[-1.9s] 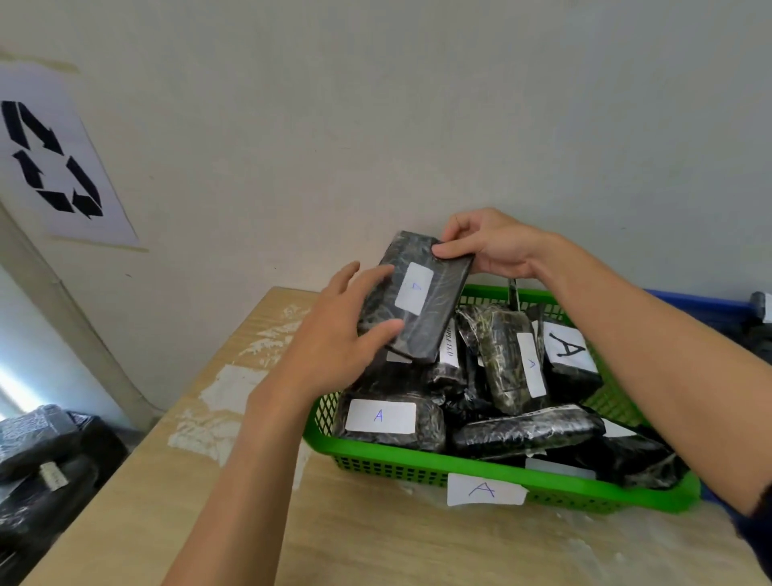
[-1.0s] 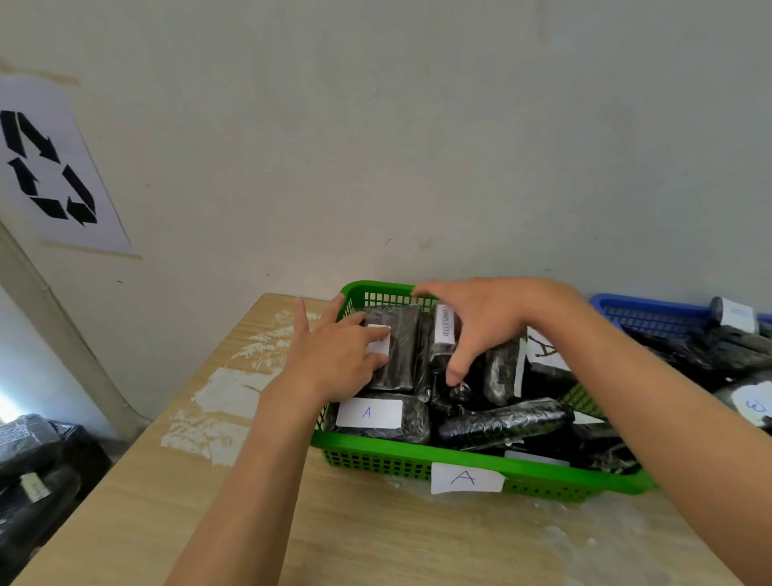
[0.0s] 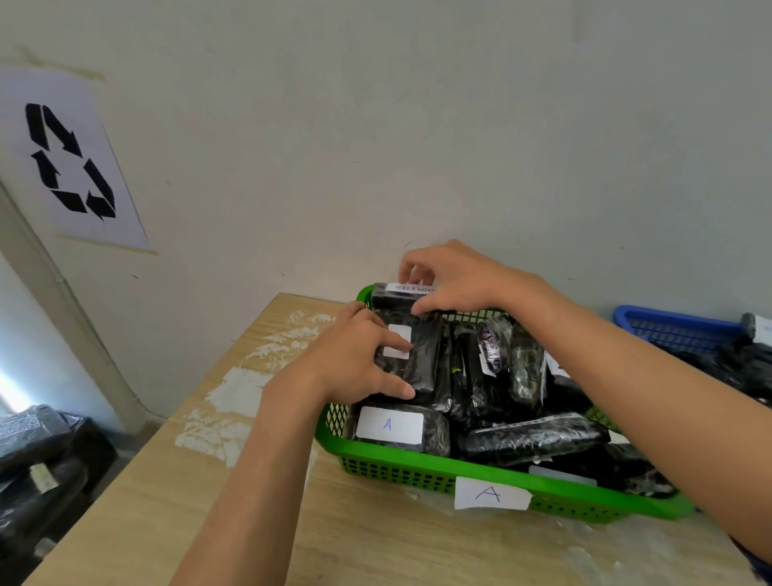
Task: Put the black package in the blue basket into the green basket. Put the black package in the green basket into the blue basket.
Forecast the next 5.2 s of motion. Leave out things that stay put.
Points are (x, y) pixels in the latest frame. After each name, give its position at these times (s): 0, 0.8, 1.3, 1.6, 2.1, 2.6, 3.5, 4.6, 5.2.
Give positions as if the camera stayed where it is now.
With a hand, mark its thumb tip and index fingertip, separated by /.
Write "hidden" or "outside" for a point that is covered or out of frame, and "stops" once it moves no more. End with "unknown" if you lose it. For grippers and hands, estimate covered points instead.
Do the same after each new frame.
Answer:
wide flat black package with white label: (410, 353) (413, 355) (411, 355) (415, 355) (433, 351) (393, 360) (393, 360) hidden hidden
greyish wrapped package with small label: (490, 348) (490, 348) (490, 348) (490, 348) (490, 348) (505, 339) (415, 319) (459, 319) (459, 319)
thick olive-black package with A label: (527, 369) (527, 369) (527, 369) (527, 369) (530, 364) (538, 363) (451, 349) (401, 357) (356, 361)
left hand: (415, 390)/(413, 340) (417, 392)/(411, 342) (417, 393)/(411, 344) (419, 390)/(411, 344) (451, 350)/(443, 317) (491, 345)/(492, 318) (393, 305)/(406, 301) (434, 354)/(424, 323) (463, 358)/(480, 339)
right hand: (411, 314)/(402, 284) (410, 314)/(400, 293) (414, 284)/(402, 290) (412, 310)/(404, 288) (505, 365)/(482, 324) (535, 389)/(508, 324) (476, 333)/(481, 319) (449, 329)/(476, 317) (498, 334)/(483, 293)

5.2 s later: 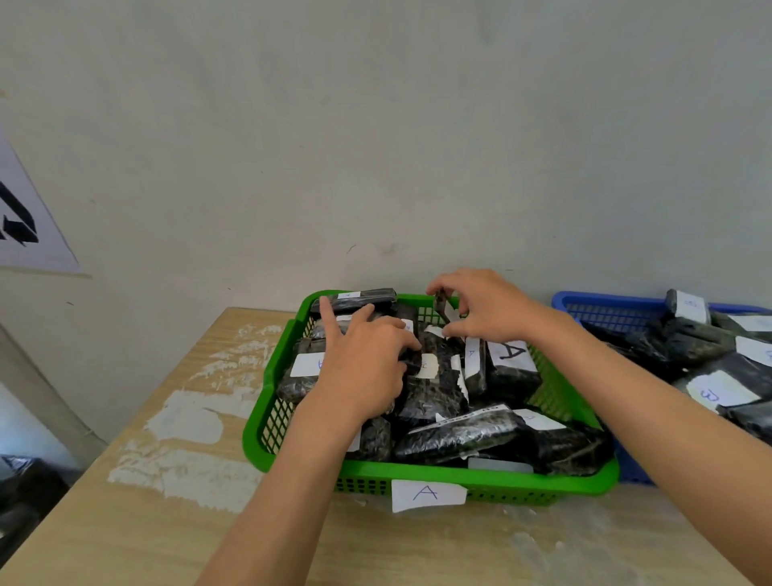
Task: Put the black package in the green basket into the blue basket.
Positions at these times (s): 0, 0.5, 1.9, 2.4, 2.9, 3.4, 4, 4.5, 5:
slim black package with white label: (448, 309) (444, 330) (438, 343) hidden hidden hidden hidden hidden hidden
slim black package with A label: (474, 365) (474, 365) (479, 364) (431, 370) (434, 332) (443, 333) stops
black box package with bold A label: (513, 366) (513, 366) (513, 366) (513, 366) (513, 366) (496, 358) (502, 349) stops
shiny plastic-wrapped black package with small label: (460, 435) (460, 435) (460, 435) (460, 435) (460, 435) (460, 435) (464, 396) (406, 334) (417, 337)
black package with ON PROGRESS label: (563, 443) (563, 443) (563, 443) (563, 443) (563, 443) (563, 443) (539, 405) (534, 367) (494, 378)
left hand: (405, 357)/(423, 337) (410, 347)/(417, 337) (409, 335)/(426, 309) (418, 346)/(430, 335) (432, 363)/(455, 348) (442, 357)/(453, 350) (472, 421)/(484, 386) (421, 306)/(414, 278) (423, 306)/(418, 278)
right hand: (442, 331)/(426, 291) (449, 340)/(438, 325) (472, 330)/(464, 308) (449, 335)/(443, 324) (465, 323)/(459, 304) (490, 384)/(474, 350) (547, 399)/(524, 368) (552, 309)/(532, 317) (484, 391)/(464, 354)

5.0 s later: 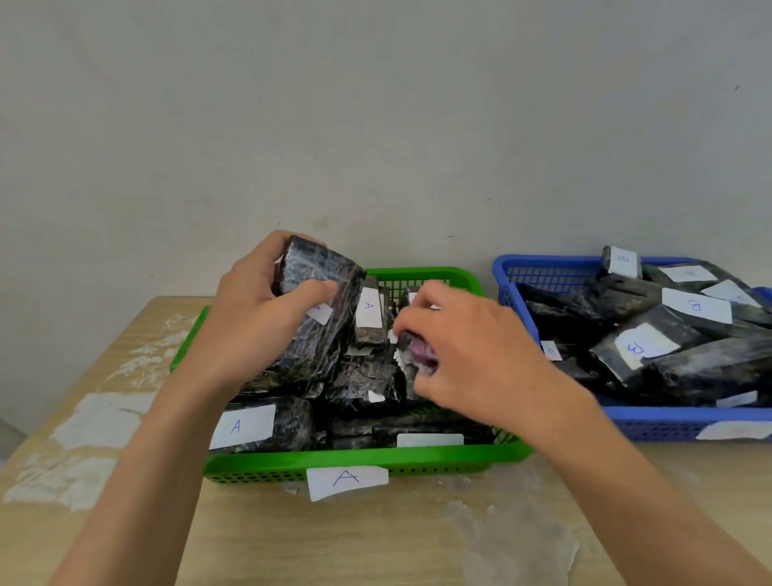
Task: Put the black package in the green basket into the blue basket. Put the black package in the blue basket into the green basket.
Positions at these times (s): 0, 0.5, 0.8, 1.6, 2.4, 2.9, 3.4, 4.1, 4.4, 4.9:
black box package with bold A label: (431, 318) (431, 318) (431, 318) (368, 258) (421, 313) (478, 273) (538, 218) (461, 282) (390, 299) (324, 280)
shiny plastic-wrapped black package with small label: (314, 314) (352, 371) (381, 381) (389, 400) (389, 400) (395, 385) (461, 280) (435, 319) stops
black package with ON PROGRESS label: (416, 350) (495, 298) (508, 274) (476, 306) (465, 352) (465, 352) (465, 352) (465, 352) (465, 352) hidden
left hand: (332, 280)/(330, 249) (381, 345)/(388, 296) (405, 366)/(411, 313) (388, 301)/(357, 213) (423, 359)/(422, 258) (391, 443)/(386, 344) (484, 307)/(442, 250) (411, 259)/(414, 243) (414, 322)/(388, 247) (325, 268)/(313, 232)
right hand: (410, 364)/(389, 327) (501, 299)/(481, 254) (518, 274)/(510, 230) (469, 325)/(449, 297) (440, 274)/(437, 251) (478, 262)/(485, 227) (553, 201)/(562, 172) (467, 266)/(473, 241) (416, 274)/(424, 270) (437, 440)/(406, 408)

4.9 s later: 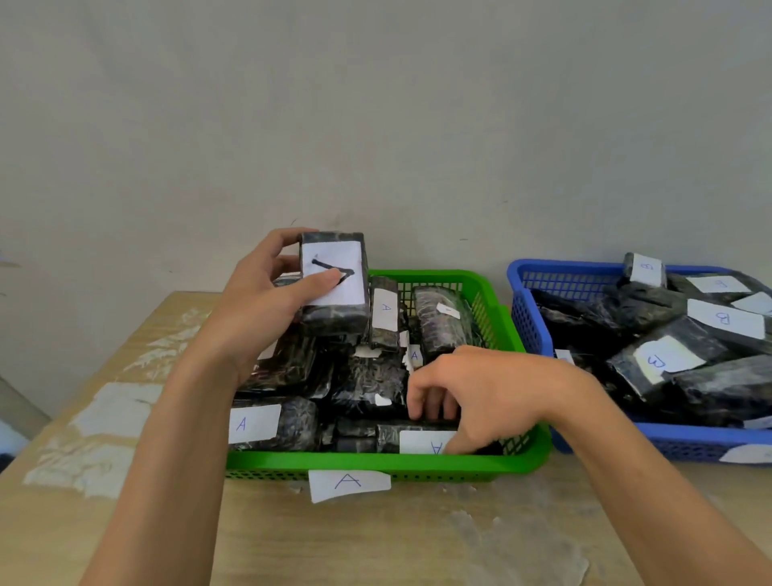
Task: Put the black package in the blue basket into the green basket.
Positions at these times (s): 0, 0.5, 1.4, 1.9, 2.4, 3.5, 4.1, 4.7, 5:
black box package with bold A label: (333, 280) (333, 281) (456, 422) (456, 431) stops
long black package with small label: (368, 428) (367, 404) (493, 281) (483, 284) (482, 289) (426, 376) (396, 371) stops
long narrow black package with A label: (428, 441) (429, 405) (523, 258) (513, 264) (514, 261) (483, 276) (449, 433) stops
rounded black package with blue A label: (268, 424) (268, 424) (268, 424) (268, 424) (268, 424) (268, 424) (268, 424) (253, 429) (256, 426)
left hand: (335, 268)/(324, 232) (334, 270)/(323, 233) (447, 409)/(465, 391) (422, 446)/(465, 394) (442, 446)/(438, 392) (382, 389)/(394, 345) (341, 367)/(356, 348) (270, 457)/(338, 401) (261, 457)/(335, 418)
right hand: (442, 447)/(412, 413) (437, 415)/(406, 382) (527, 268)/(506, 262) (514, 272)/(494, 266) (521, 273)/(497, 266) (481, 276)/(475, 265) (446, 425)/(439, 409) (438, 449)/(425, 414) (440, 448)/(426, 410)

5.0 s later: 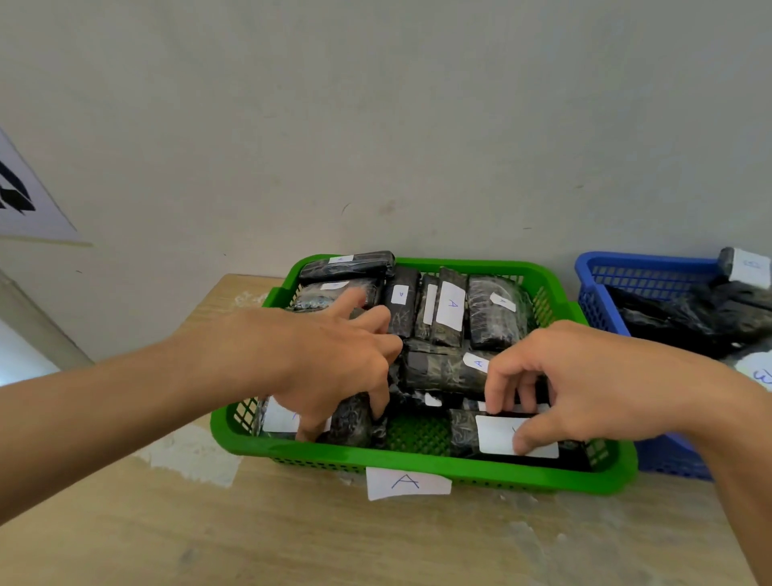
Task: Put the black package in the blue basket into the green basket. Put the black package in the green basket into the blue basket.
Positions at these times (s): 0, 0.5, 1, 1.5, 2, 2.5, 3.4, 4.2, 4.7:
long narrow black package with A label: (516, 436) (511, 434) (499, 432) (451, 404) (510, 383) (530, 407) (540, 393) (530, 396) (339, 401)
rounded black package with blue A label: (316, 418) (347, 409) (332, 385) (239, 290) (307, 352) (395, 417) (389, 427) (425, 432) (368, 438)
left hand: (314, 447)/(387, 412) (372, 444)/(435, 407) (369, 411)/(421, 341) (268, 297)/(288, 224) (367, 366)/(408, 289) (396, 397)/(477, 374) (376, 402)/(422, 365) (411, 396)/(433, 399) (327, 295)/(342, 273)
right hand: (504, 455)/(487, 413) (505, 465)/(482, 411) (465, 441)/(466, 412) (440, 411)/(428, 375) (487, 377)/(464, 343) (509, 395)/(478, 364) (524, 380)/(493, 340) (516, 380)/(498, 357) (351, 431)/(348, 382)

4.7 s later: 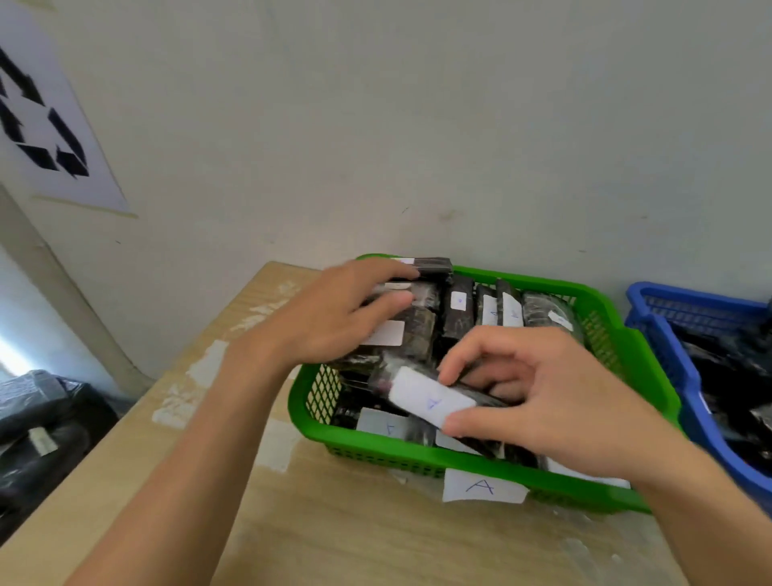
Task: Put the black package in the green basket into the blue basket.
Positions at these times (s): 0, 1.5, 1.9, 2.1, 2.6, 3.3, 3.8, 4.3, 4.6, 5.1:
long narrow black package with A label: (432, 400) hidden hidden hidden (418, 386) (408, 400) (419, 405) (413, 420) (407, 417) (406, 399)
left hand: (406, 295)/(416, 275) (384, 417)/(409, 318) (390, 407)/(408, 319) (383, 390)/(405, 319) (426, 431)/(444, 362) (404, 412)/(404, 400) (379, 416)/(382, 417) (397, 424)/(408, 424) (401, 420)/(408, 398) (408, 422)/(406, 393)
right hand: (444, 431)/(441, 382) (427, 407)/(415, 403) (428, 436)/(394, 397) (422, 425)/(404, 398) (447, 385)/(441, 364) (469, 424)/(442, 392) (479, 401)/(451, 403) (429, 428)/(416, 412) (424, 419)/(406, 405) (436, 395)/(427, 390)

